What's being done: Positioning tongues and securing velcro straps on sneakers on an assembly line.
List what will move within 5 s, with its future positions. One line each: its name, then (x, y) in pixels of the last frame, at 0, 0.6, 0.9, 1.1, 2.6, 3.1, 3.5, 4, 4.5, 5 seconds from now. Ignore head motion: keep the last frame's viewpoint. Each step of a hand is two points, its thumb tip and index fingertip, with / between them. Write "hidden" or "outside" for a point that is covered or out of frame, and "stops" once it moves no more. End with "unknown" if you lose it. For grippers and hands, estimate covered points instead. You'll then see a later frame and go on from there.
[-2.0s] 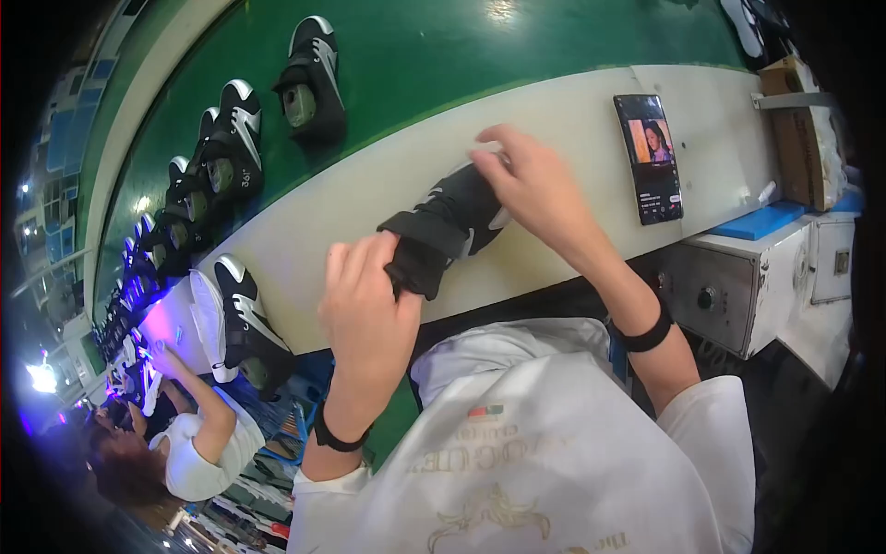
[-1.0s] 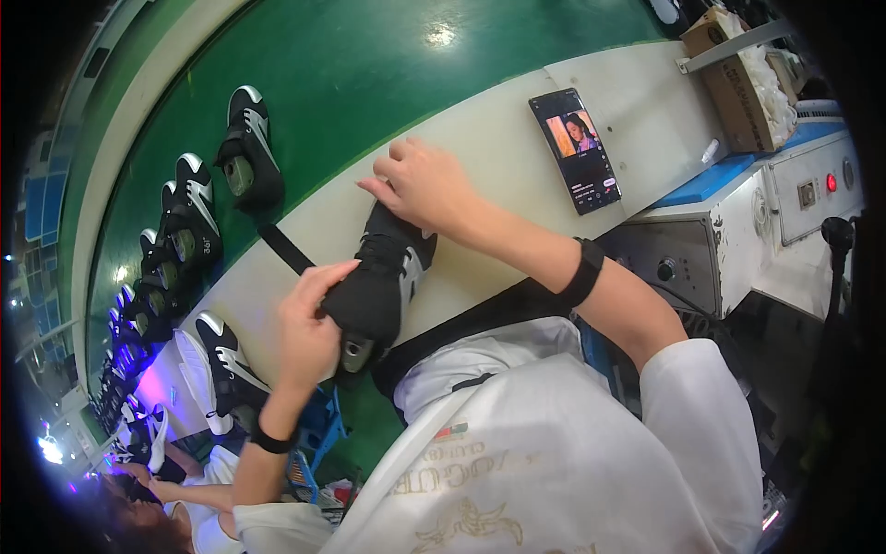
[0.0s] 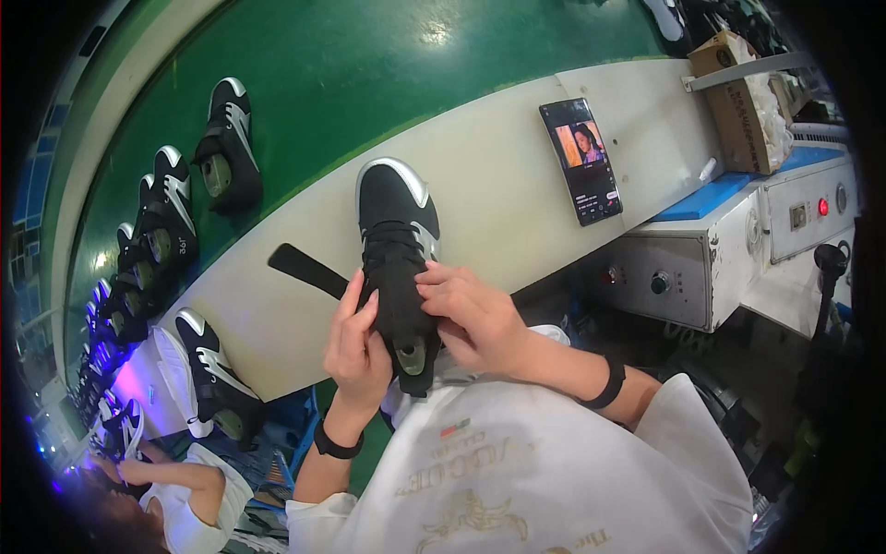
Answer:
black and silver velcro sneaker: (399, 266) (405, 261) (400, 250) (398, 258) (368, 258) (310, 228) (236, 148) stops
black and silver velcro sneaker: hidden outside outside outside outside outside outside outside outside (469, 79)
left hand: (365, 321)/(373, 290) (375, 313)/(380, 293) (441, 346)/(420, 302) (400, 357)/(389, 317) (328, 290)/(308, 280) (267, 254)/(253, 244) (290, 216)/(255, 182) unknown
right hand: (446, 313)/(428, 301) (457, 306)/(444, 303) (457, 303)/(439, 305) (446, 323)/(425, 328) (325, 290)/(333, 283) (456, 74)/(440, 63) outside outside outside (474, 92)/(489, 103)

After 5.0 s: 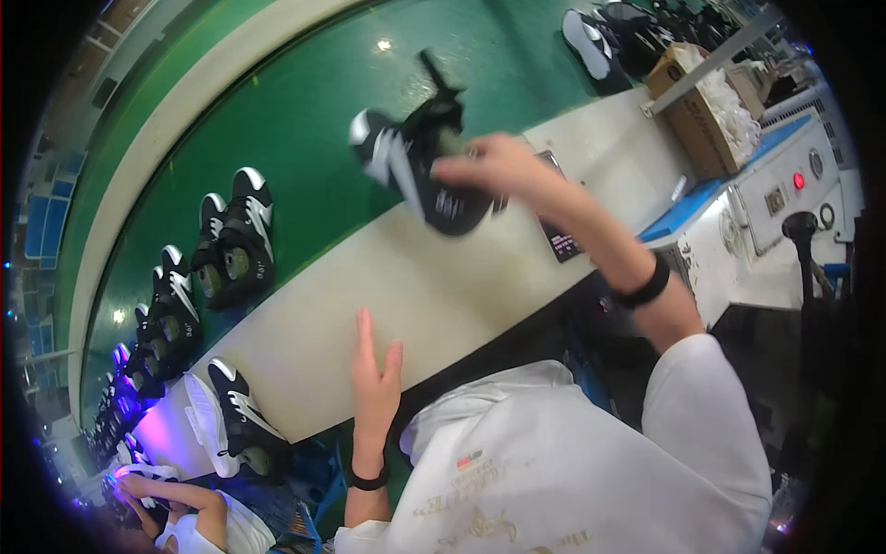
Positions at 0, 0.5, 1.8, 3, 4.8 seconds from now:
black and silver velcro sneaker: (422, 163) (400, 331) (425, 316) (401, 309) (278, 197)
left hand: (397, 346)/(364, 311) (417, 397)/(390, 355) (395, 352)/(396, 324) (418, 354)/(398, 330) (274, 225)/(250, 202)
right hand: (434, 170)/(454, 175) (428, 337)/(393, 321) (401, 352)/(393, 324) (437, 340)/(391, 322) (533, 71)/(546, 54)

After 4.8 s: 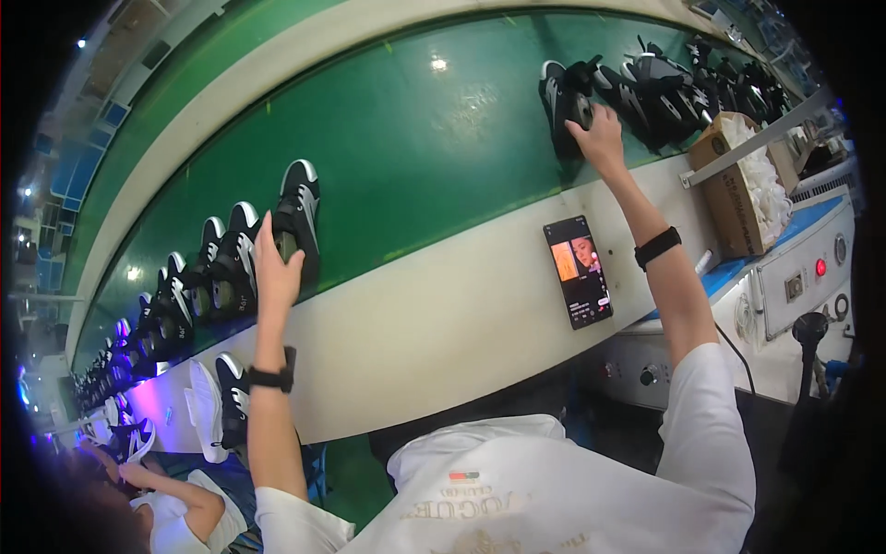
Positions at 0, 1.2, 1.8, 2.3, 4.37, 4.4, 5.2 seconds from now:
black and silver velcro sneaker: (295, 222) (232, 252) stops
black and silver velcro sneaker: (565, 108) (396, 381) (401, 366) (378, 391) (403, 385) (403, 385) (403, 370)
left hand: (288, 247)/(268, 221) (385, 345)/(404, 333) (445, 398)/(421, 345) (399, 366)/(403, 347) (401, 363)/(396, 348) (399, 364)/(395, 348) (394, 456)/(406, 455)
right hand: (570, 124)/(586, 107) (437, 381)/(420, 356) (417, 375)/(421, 396) (426, 365)/(412, 361) (449, 363)/(432, 335) (449, 364)/(432, 334) (420, 409)/(392, 377)

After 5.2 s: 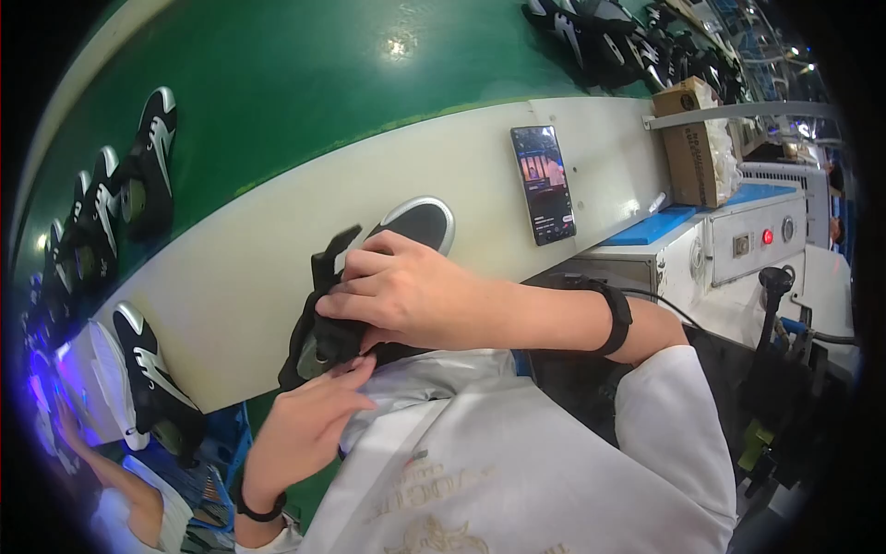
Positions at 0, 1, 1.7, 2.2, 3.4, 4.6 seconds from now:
black and silver velcro sneaker: (363, 288) (361, 257) (170, 140) (110, 201) stops
black and silver velcro sneaker: hidden hidden (593, 36) (542, 39) (386, 306) (341, 344)
left hand: (342, 409)/(358, 406) (308, 258)/(300, 249) (151, 165)/(122, 154) (308, 305)/(302, 275) (342, 341)/(326, 265) (330, 366)/(323, 344)
right hand: (367, 343)/(329, 304) (318, 291)/(310, 276) (570, 39)/(593, 36) (546, 35)/(551, 42) (335, 345)/(331, 338) (351, 323)/(317, 288)

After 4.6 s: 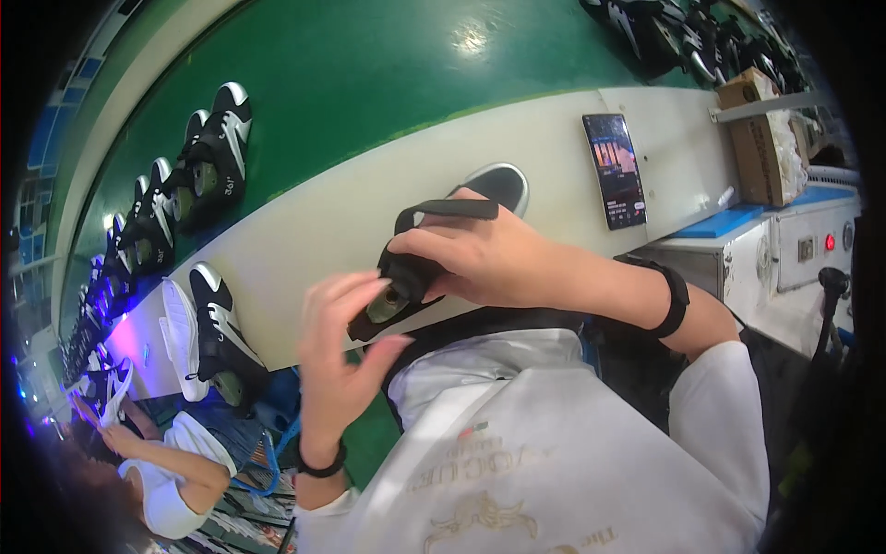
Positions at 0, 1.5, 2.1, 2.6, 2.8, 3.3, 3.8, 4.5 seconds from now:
black and silver velcro sneaker: (436, 252) (480, 236) (476, 235) (484, 226) (501, 231) (436, 209) (293, 96) (293, 96)
black and silver velcro sneaker: (224, 337) (224, 337) (224, 337) (224, 337) (224, 337) (269, 279) (236, 125) (236, 125)
black and silver velcro sneaker: hidden hidden hidden hidden hidden hidden (594, 18) (569, 35)
left hand: (407, 325)/(405, 301) (432, 248)/(406, 225) (415, 223)/(402, 212) (404, 270)/(374, 232) (232, 337)/(187, 325) (307, 310)/(264, 277) (236, 146)/(218, 100) (317, 306)/(311, 249)
right hand: (433, 287)/(405, 247) (441, 196)/(426, 175) (409, 215)/(422, 217) (528, 270)/(517, 221) (508, 275)/(515, 202) (432, 270)/(422, 188) outside (578, 36)/(575, 42)

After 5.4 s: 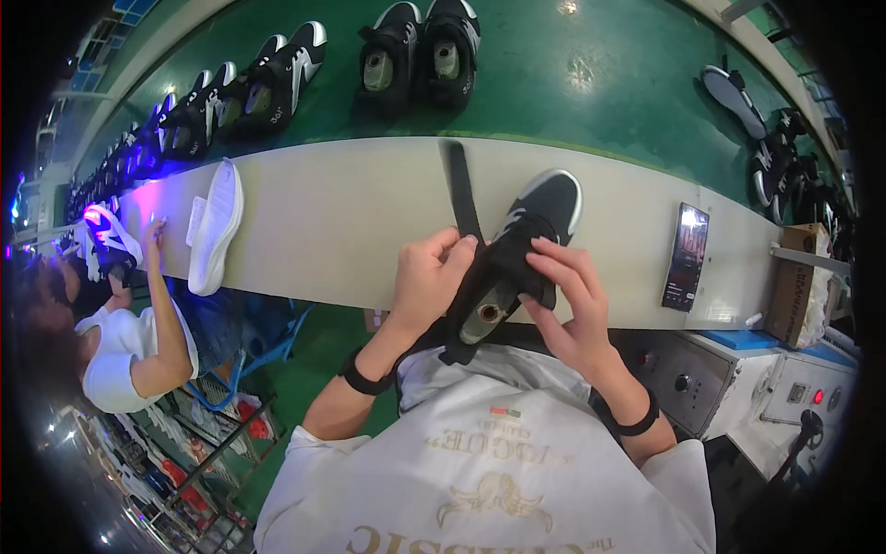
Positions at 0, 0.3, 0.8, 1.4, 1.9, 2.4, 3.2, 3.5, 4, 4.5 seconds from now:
black and silver velcro sneaker: (512, 260) (540, 255) (536, 263) (510, 257) (531, 246) (536, 226) (369, 201) (301, 227) (310, 221) (313, 218)
black and silver velcro sneaker: (732, 98) (732, 98) (732, 98) (732, 98) (732, 98) (732, 98) (732, 98) (709, 74) (703, 75) (552, 207)
left hand: (467, 241)/(468, 249) (513, 314)/(500, 238) (495, 278)/(514, 234) (476, 347)/(488, 337) (522, 292)/(523, 255) (519, 232)/(511, 198) (323, 215)/(312, 197) (276, 263)/(258, 251) (281, 262)/(261, 244) (459, 216)/(470, 202)
right hand: (525, 304)/(529, 257) (528, 290)/(517, 262) (543, 275)/(527, 265) (538, 296)/(508, 237) (545, 279)/(526, 230) (560, 201)/(541, 195) (596, 97)/(597, 71) (667, 52)/(673, 33) (671, 76)/(679, 63) (660, 211)/(655, 167)

